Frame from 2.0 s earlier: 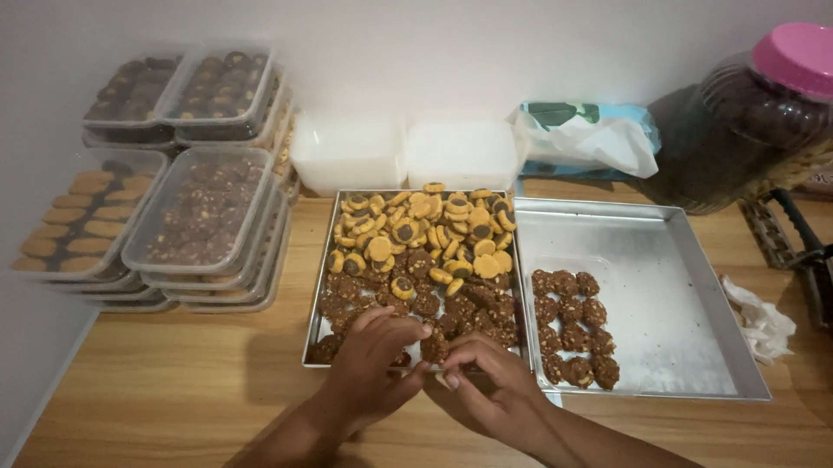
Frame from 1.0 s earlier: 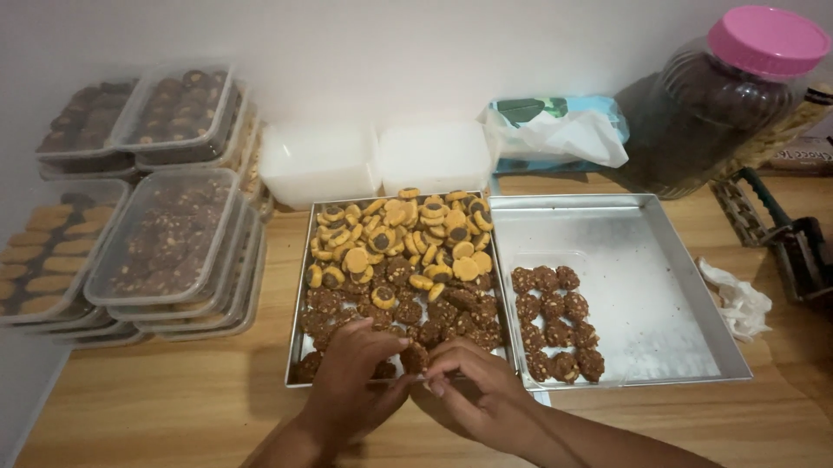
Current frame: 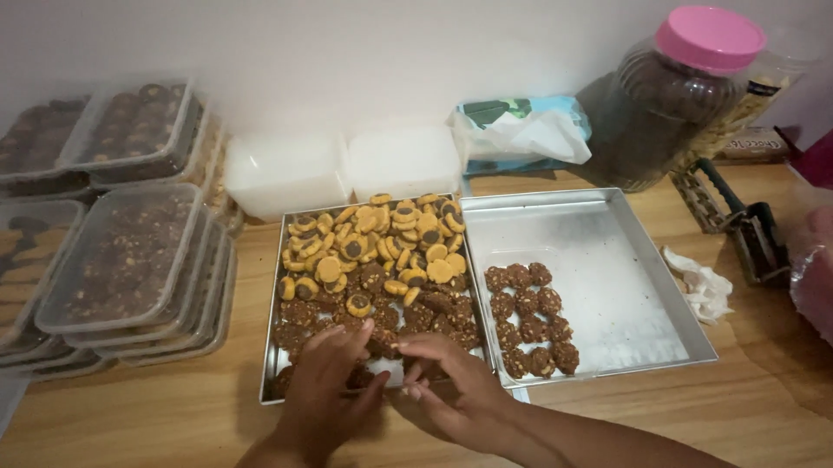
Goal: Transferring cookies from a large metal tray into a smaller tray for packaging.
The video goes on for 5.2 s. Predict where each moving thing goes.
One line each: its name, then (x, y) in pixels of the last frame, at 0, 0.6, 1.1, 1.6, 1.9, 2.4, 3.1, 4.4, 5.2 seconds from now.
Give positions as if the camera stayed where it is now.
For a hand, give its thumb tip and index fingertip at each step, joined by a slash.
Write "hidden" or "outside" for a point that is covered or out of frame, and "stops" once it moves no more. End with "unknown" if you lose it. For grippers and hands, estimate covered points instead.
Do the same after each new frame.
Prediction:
left hand: (386, 375)/(369, 329) (375, 365)/(366, 326) (373, 371)/(366, 329) (375, 367)/(379, 331) (383, 373)/(380, 344) (383, 375)/(369, 356) (381, 370)/(370, 366) (379, 363)/(373, 361) (382, 368)/(373, 358)

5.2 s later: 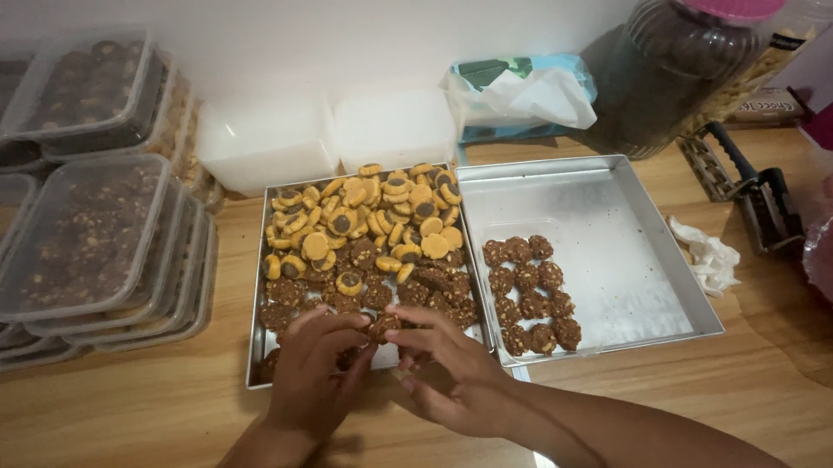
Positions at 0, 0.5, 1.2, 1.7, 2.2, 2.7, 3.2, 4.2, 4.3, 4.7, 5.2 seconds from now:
left hand: (373, 350)/(364, 339) (364, 349)/(358, 339) (363, 349)/(358, 339) (365, 350)/(358, 344) (378, 359)/(366, 334) (375, 351)/(364, 325) (371, 347)/(361, 323) (376, 347)/(364, 326) (379, 349)/(367, 328) (380, 344)/(370, 323) (376, 347)/(365, 329)

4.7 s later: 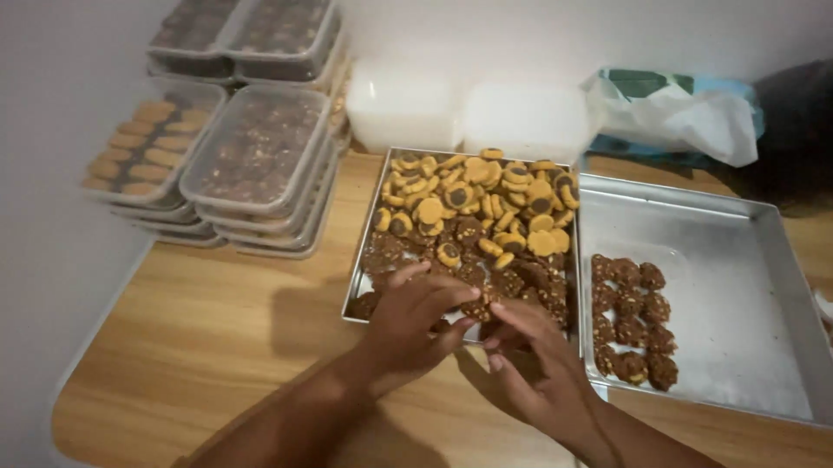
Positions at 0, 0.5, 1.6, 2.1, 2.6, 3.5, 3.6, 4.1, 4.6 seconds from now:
left hand: (472, 320)/(473, 296) (468, 322)/(467, 301) (476, 332)/(463, 311) (468, 320)/(464, 308) (465, 320)/(460, 299) (464, 317)/(458, 304) (464, 318)/(459, 300) (462, 316)/(461, 300) (467, 322)/(456, 315)

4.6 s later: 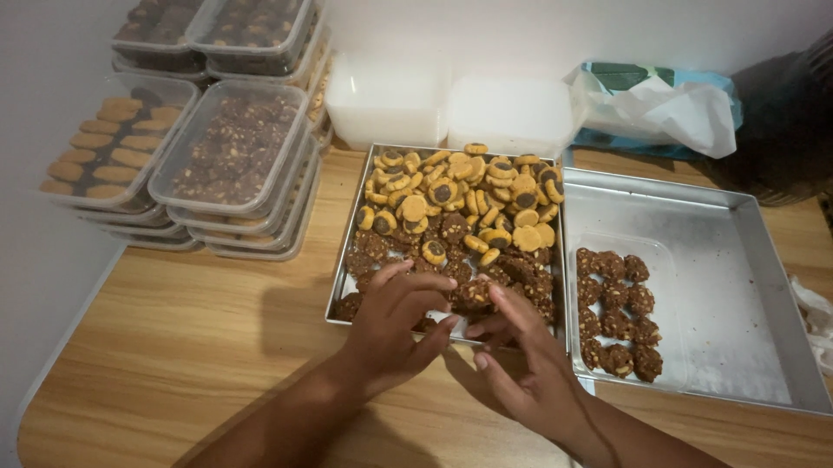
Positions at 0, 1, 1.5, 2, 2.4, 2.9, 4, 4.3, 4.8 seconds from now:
left hand: (456, 318)/(445, 312) (450, 312)/(452, 292) (451, 315)/(448, 298) (448, 312)/(443, 305) (447, 311)/(443, 310) (446, 308)/(442, 311) (454, 315)/(449, 295) stops
right hand: (476, 355)/(493, 291) (478, 354)/(497, 282) (476, 353)/(490, 285) (476, 353)/(490, 287) (476, 354)/(487, 288) (477, 353)/(489, 287) (478, 352)/(486, 291) (483, 354)/(480, 305) (480, 355)/(478, 305)

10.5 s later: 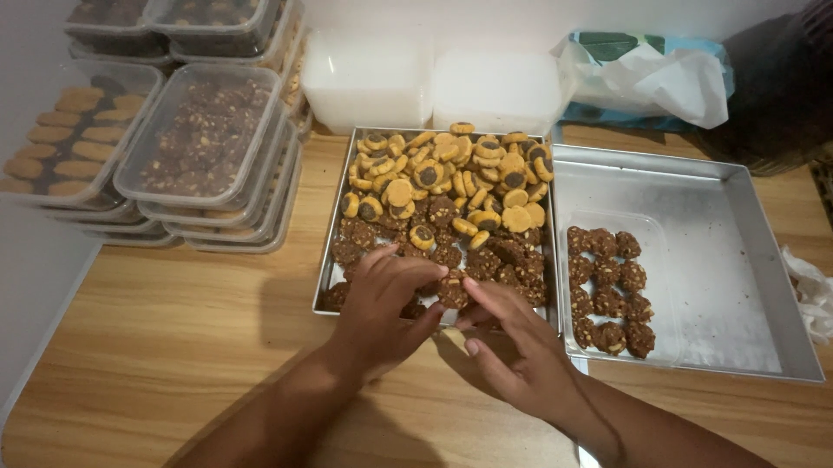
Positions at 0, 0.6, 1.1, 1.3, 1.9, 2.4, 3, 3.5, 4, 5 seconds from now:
left hand: (443, 303)/(440, 276) (443, 307)/(441, 276) (455, 317)/(442, 274) stops

